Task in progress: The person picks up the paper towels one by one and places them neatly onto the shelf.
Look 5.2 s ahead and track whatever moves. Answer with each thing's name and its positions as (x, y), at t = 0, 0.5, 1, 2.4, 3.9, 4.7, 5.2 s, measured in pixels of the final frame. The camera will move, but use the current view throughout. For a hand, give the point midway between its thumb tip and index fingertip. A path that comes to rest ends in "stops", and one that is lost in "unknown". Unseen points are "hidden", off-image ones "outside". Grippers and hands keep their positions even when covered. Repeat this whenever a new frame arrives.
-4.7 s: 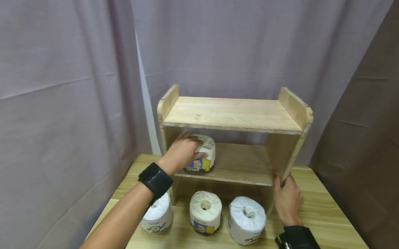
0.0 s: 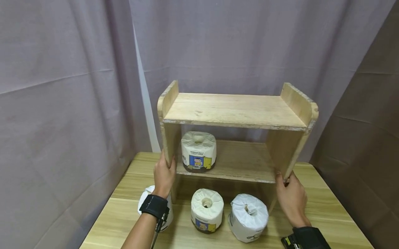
right hand: (285, 173) (290, 175) (293, 180) (246, 205) (244, 209) (248, 209) (251, 207)

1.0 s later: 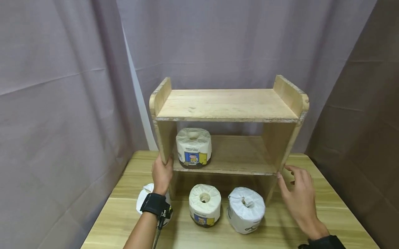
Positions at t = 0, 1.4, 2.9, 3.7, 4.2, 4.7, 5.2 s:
white wrapped paper roll with black cartoon drawing: (246, 210) (246, 210) (246, 209) (248, 209) (251, 207) (252, 205) (256, 202)
right hand: (287, 172) (242, 199) (241, 202) (245, 202) (248, 201) (250, 201) (253, 200)

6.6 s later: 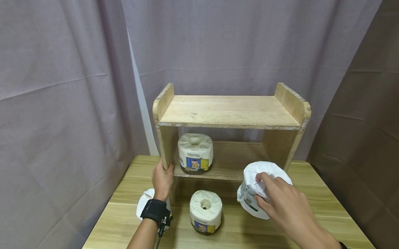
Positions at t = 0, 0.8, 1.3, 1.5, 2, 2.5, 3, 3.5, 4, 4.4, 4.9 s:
white wrapped paper roll with black cartoon drawing: (263, 190) (264, 169) (260, 161) (258, 159) (255, 157) (253, 157) (254, 157) (255, 156) stops
right hand: (263, 190) (265, 167) (261, 158) (261, 156) (257, 152) (254, 148) (249, 145) (249, 143) (250, 143) (252, 143) (253, 145)

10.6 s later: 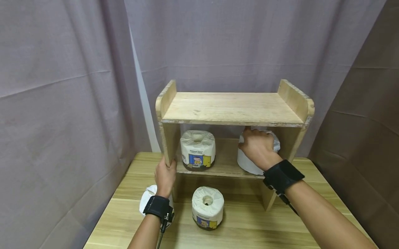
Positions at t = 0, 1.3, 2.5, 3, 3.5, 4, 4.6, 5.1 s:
right hand: (252, 141) (257, 147) (260, 149) (260, 149) (253, 138) (249, 137) (251, 138) (256, 138)

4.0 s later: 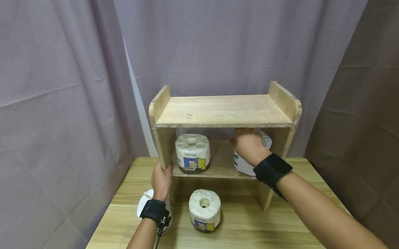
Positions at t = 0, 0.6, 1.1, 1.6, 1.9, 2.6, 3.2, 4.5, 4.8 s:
right hand: (242, 139) (244, 139) (248, 139) (250, 136) (248, 135) (247, 140) (248, 144) (255, 148) (256, 149)

